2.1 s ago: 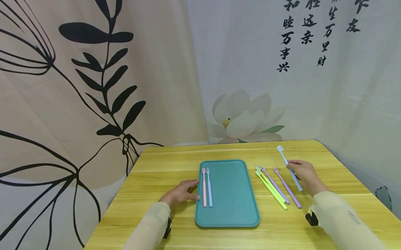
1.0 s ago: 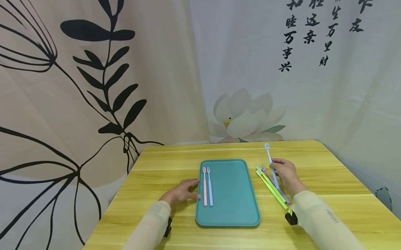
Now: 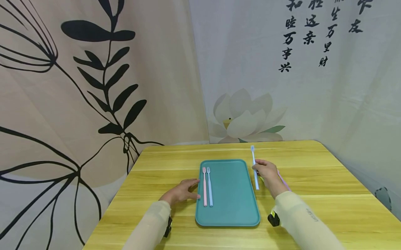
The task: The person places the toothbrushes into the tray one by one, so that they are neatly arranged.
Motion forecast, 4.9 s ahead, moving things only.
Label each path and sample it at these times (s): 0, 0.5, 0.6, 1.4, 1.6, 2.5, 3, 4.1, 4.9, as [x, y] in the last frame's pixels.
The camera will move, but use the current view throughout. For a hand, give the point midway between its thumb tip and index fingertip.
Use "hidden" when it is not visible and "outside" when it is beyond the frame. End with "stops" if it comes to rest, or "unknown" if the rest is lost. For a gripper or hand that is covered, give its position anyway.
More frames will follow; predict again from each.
light blue toothbrush: [255, 168] [246, 170] [245, 170] [235, 174] [233, 175] [224, 180] [220, 182] [217, 186] [216, 187]
right hand: [250, 164] [242, 165] [240, 166] [230, 169] [228, 170] [220, 176] [216, 178] [212, 181] [212, 183]

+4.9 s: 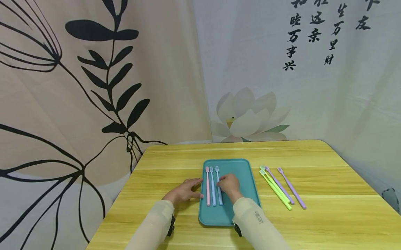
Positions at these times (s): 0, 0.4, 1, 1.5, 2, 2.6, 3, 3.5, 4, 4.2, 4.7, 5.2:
right hand: [215, 183] [215, 182] [217, 177] [225, 172] [233, 166] [248, 164] [256, 163] [265, 165] [276, 168] [280, 171] [288, 180] [287, 183]

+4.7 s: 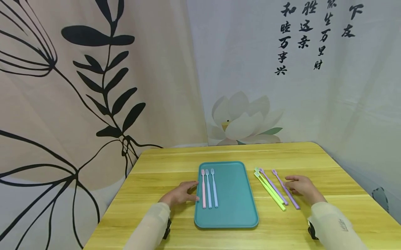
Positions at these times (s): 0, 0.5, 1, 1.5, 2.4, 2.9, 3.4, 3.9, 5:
purple toothbrush: [286, 190] [286, 189] [287, 189] [287, 189] [289, 187] [288, 184] [289, 180] [286, 178] [268, 172]
right hand: [281, 181] [281, 184] [280, 186] [280, 186] [282, 184] [282, 181] [283, 177] [280, 176] [264, 171]

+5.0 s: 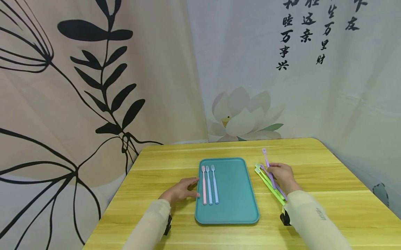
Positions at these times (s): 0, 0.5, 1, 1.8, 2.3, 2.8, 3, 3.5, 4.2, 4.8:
purple toothbrush: [269, 169] [259, 169] [253, 171] [242, 173] [238, 175] [234, 178] [232, 178] [229, 179] [225, 180] [221, 182]
right hand: [264, 168] [254, 169] [248, 170] [238, 171] [233, 173] [230, 176] [228, 176] [225, 178] [221, 180] [217, 180]

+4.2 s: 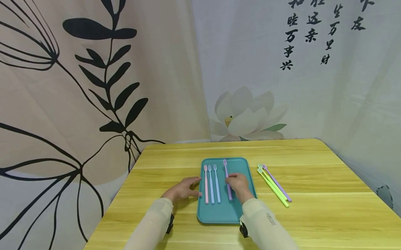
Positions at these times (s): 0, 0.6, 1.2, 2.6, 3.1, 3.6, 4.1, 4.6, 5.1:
right hand: [223, 179] [220, 180] [219, 181] [218, 181] [218, 176] [222, 169] [230, 166] [240, 164] [252, 163]

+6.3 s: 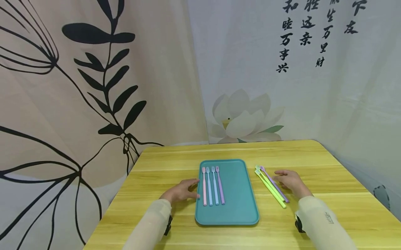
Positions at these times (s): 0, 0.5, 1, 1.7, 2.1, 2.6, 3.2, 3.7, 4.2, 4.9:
purple toothbrush: [274, 184] [275, 185] [276, 184] [276, 183] [277, 183] [278, 181] [279, 179] [281, 180] [277, 173] [268, 169]
right hand: [270, 175] [270, 179] [271, 179] [271, 180] [271, 182] [273, 179] [274, 178] [275, 178] [272, 171] [262, 167]

